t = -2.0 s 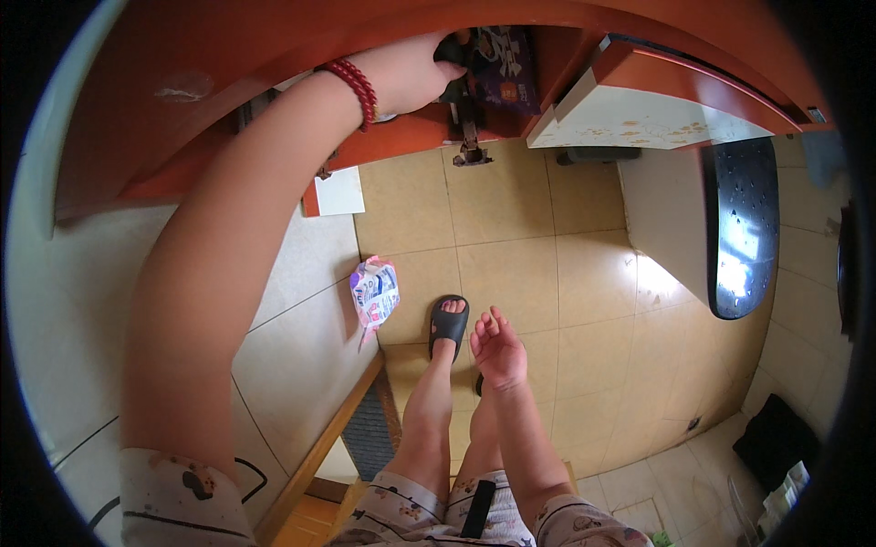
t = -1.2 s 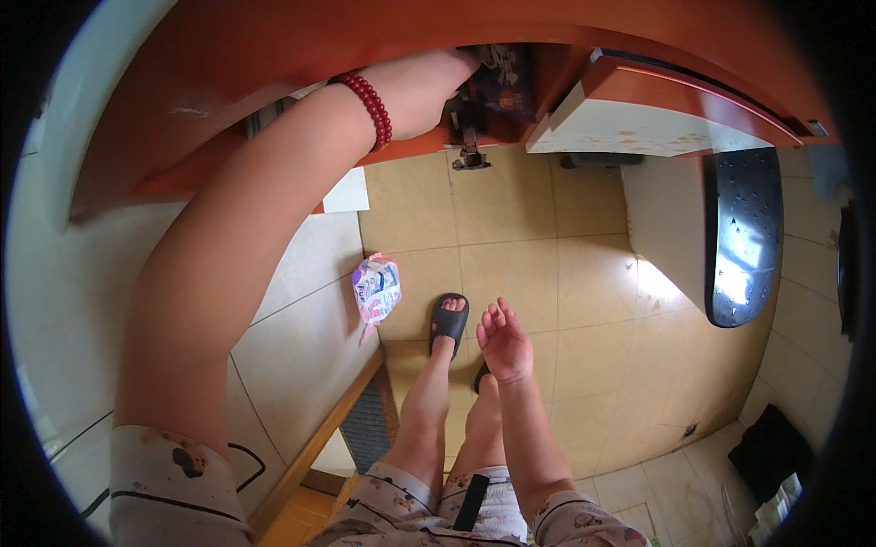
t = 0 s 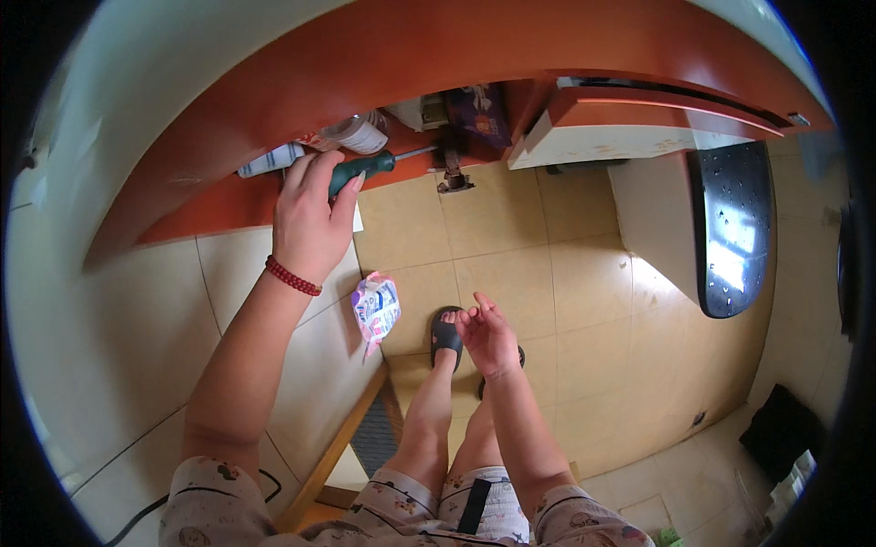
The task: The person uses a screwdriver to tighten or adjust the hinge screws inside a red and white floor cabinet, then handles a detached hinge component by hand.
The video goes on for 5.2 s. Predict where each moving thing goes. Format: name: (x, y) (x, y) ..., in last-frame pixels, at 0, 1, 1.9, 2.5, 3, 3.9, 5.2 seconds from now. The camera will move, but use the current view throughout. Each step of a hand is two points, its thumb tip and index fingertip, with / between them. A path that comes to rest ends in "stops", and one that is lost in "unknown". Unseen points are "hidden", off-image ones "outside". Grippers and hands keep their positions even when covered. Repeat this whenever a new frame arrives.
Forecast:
green-handled screwdriver: (376, 164) hidden (450, 138) (444, 145) (464, 153) (361, 208) (360, 203)
left hand: (353, 177)/(341, 156) (449, 148)/(466, 132) (451, 135)/(414, 129) (436, 143)/(414, 129) (425, 166)/(457, 152) (333, 240)/(326, 218) (338, 226)/(338, 222)
right hand: (487, 304)/(480, 295) (454, 241)/(437, 228) (442, 137)/(406, 124) (464, 249)/(438, 239) (465, 261)/(439, 253) (429, 156)/(437, 178) (441, 128)/(461, 112)

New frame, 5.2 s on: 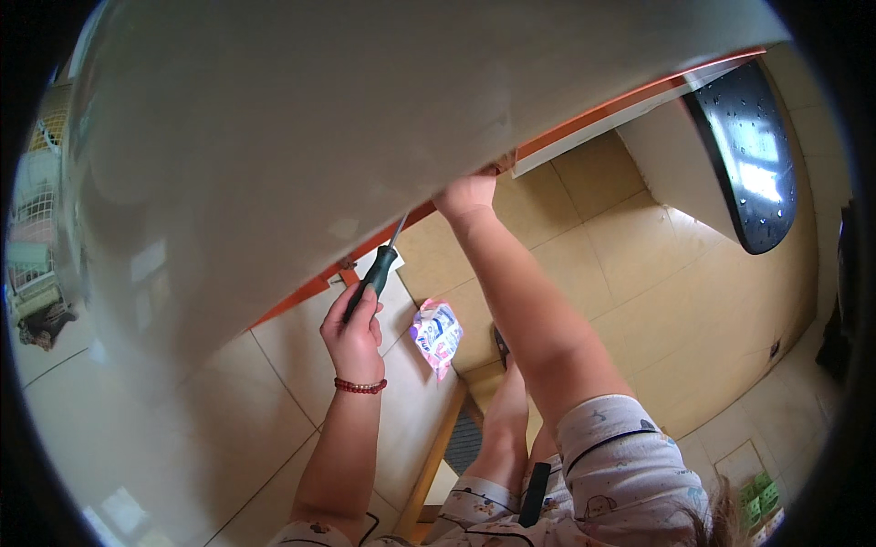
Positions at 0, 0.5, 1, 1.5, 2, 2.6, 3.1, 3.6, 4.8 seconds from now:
green-handled screwdriver: (382, 263) (387, 272) (393, 280) (398, 288) (404, 303) (410, 234) (410, 196) (423, 202) (417, 204)
left hand: (368, 290)/(368, 284) (384, 260)/(386, 260) (392, 185)/(391, 192) (383, 315)/(393, 319) (393, 328)/(401, 325) (395, 263)/(381, 244) (393, 213)/(386, 191) (405, 216)/(394, 206) (399, 220)/(395, 212)
right hand: (435, 159)/(448, 137) (438, 171)/(452, 133) (435, 180)/(442, 155) (419, 145)/(427, 119) (432, 151)/(430, 126) (493, 216)/(496, 218) (453, 201)/(463, 195) (479, 212)/(475, 188) (507, 214)/(491, 197)

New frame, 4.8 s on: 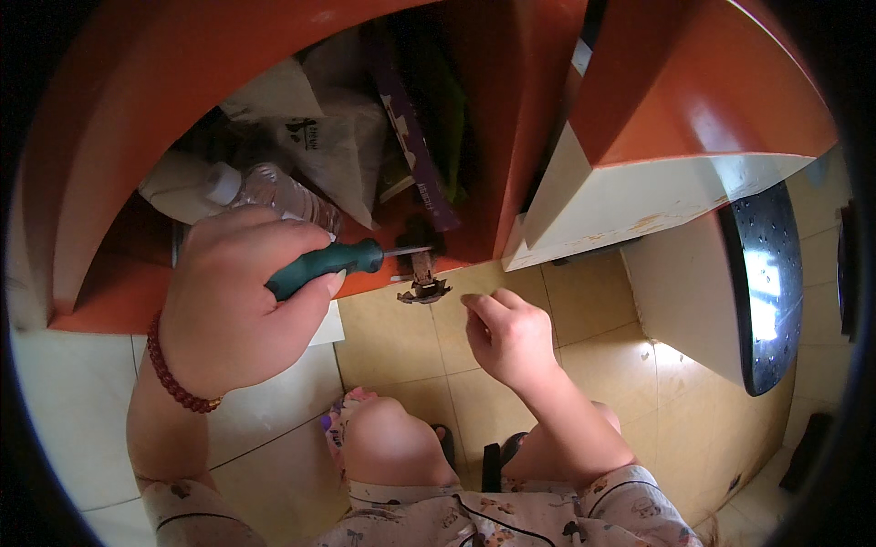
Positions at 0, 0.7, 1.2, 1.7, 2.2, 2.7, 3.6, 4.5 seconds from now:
green-handled screwdriver: (356, 257) (427, 232) (378, 219) (377, 226) (376, 232) (375, 239) (366, 240) (346, 241)
left hand: (320, 271)/(317, 257) (393, 237)/(428, 205) (350, 188)/(334, 180) (379, 207)/(383, 175) (368, 268)/(361, 255) (362, 218)/(342, 227) (364, 199)/(330, 192) (330, 208)/(308, 227)
right hand: (483, 317)/(469, 289) (473, 338)/(471, 331) (473, 328)/(471, 323) (469, 327)/(469, 320) (420, 289)/(375, 288) (384, 236)/(365, 220) (374, 237)/(351, 228) (372, 231)/(366, 208)

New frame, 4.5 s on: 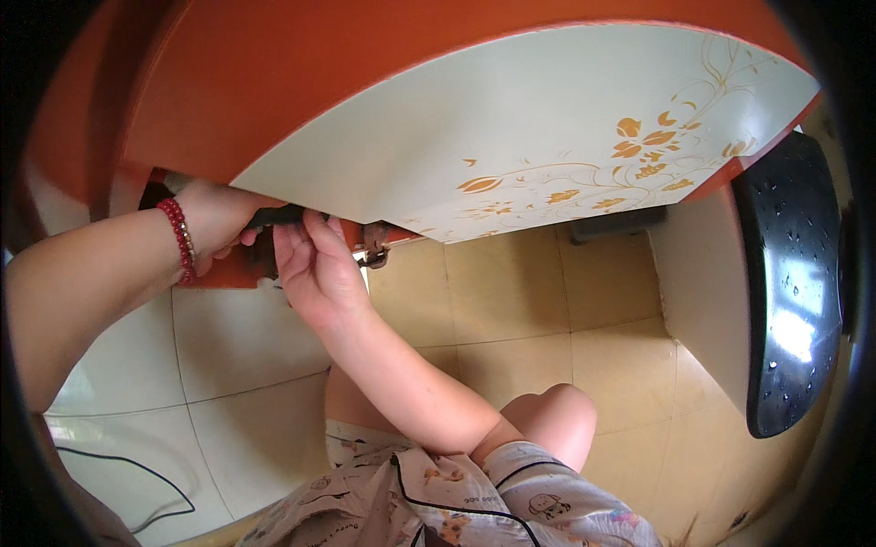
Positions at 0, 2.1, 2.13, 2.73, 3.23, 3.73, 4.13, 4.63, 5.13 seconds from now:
green-handled screwdriver: (294, 216) (311, 204) (310, 204) (303, 195) (297, 198) (289, 200) (302, 206) (304, 200) (303, 189)
left hand: (276, 194)/(268, 208) (287, 190)/(290, 158) (285, 201)/(293, 163) (297, 156)/(294, 160) (307, 184)/(307, 176) (270, 208)/(283, 163) (283, 186)/(272, 186) (284, 208)/(297, 168) (292, 178)/(294, 159)
right hand: (313, 208)/(315, 190) (338, 207)/(333, 193) (339, 208)/(334, 194) (324, 200)/(327, 180) (337, 195)/(335, 180) (320, 203)/(328, 184) (318, 206)/(323, 188) (327, 200)/(327, 188) (308, 230)/(334, 200)

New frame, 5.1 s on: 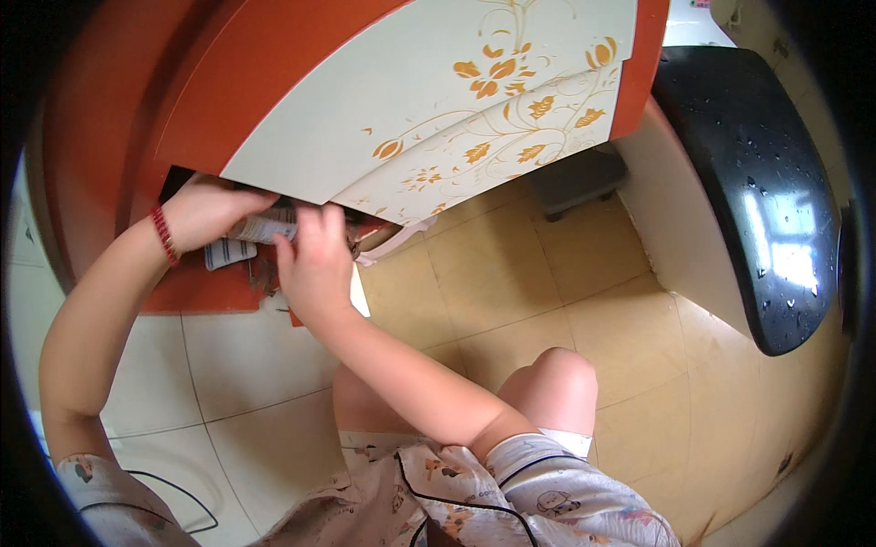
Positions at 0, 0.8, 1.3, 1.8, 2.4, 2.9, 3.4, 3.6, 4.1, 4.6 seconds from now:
left hand: (265, 189)/(266, 177) (249, 202)/(257, 174) (258, 171)/(263, 156) (247, 174)/(247, 160) (242, 179)/(236, 186) (247, 192)/(241, 181) (246, 190)/(241, 181) (245, 186)/(240, 178) (256, 211)/(260, 186) (265, 204)/(273, 177)
right hand: (286, 234)/(303, 205) (291, 224)/(291, 218) (288, 213)/(295, 212) (312, 272)/(309, 248) (420, 293)/(418, 286) (418, 288)/(416, 283) (416, 290)/(415, 284) (415, 290)/(414, 285) (413, 289)/(411, 282) (407, 278)/(406, 271)

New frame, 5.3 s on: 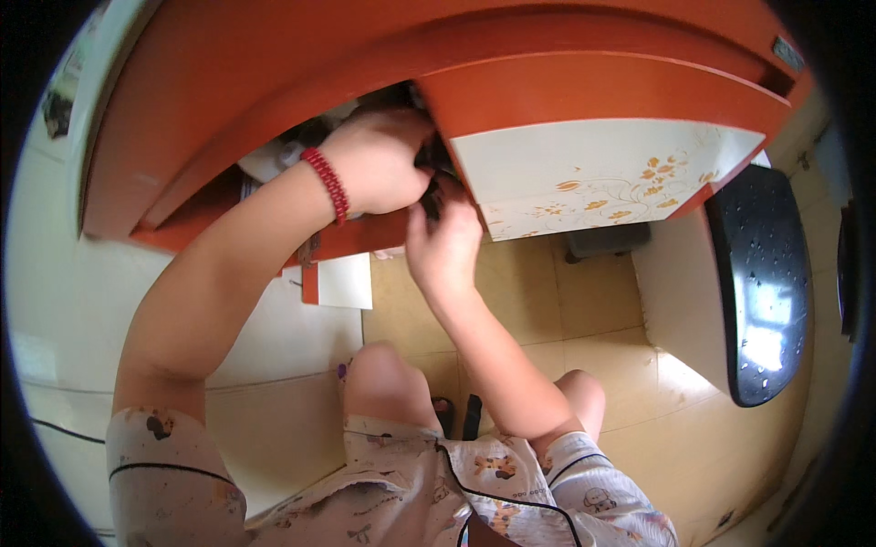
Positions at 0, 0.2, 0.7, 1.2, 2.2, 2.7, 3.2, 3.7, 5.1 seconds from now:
green-handled screwdriver: (428, 159) (409, 146) hidden hidden hidden hidden hidden hidden (394, 152)
left hand: (423, 164)/(427, 142) (404, 166)/(416, 148) (432, 164)/(451, 142) (425, 168)/(451, 150) (433, 152)/(444, 141) (443, 141)/(436, 130) (446, 148)/(450, 135) (435, 129)/(431, 118) (424, 174)/(419, 182)
right hand: (425, 205)/(434, 181) (447, 242)/(453, 211) (438, 209)/(448, 190) (434, 182)/(448, 174) (408, 152)/(428, 129) (410, 151)/(422, 122) (411, 151)/(435, 124) (391, 160)/(415, 118) (384, 179)/(386, 161)

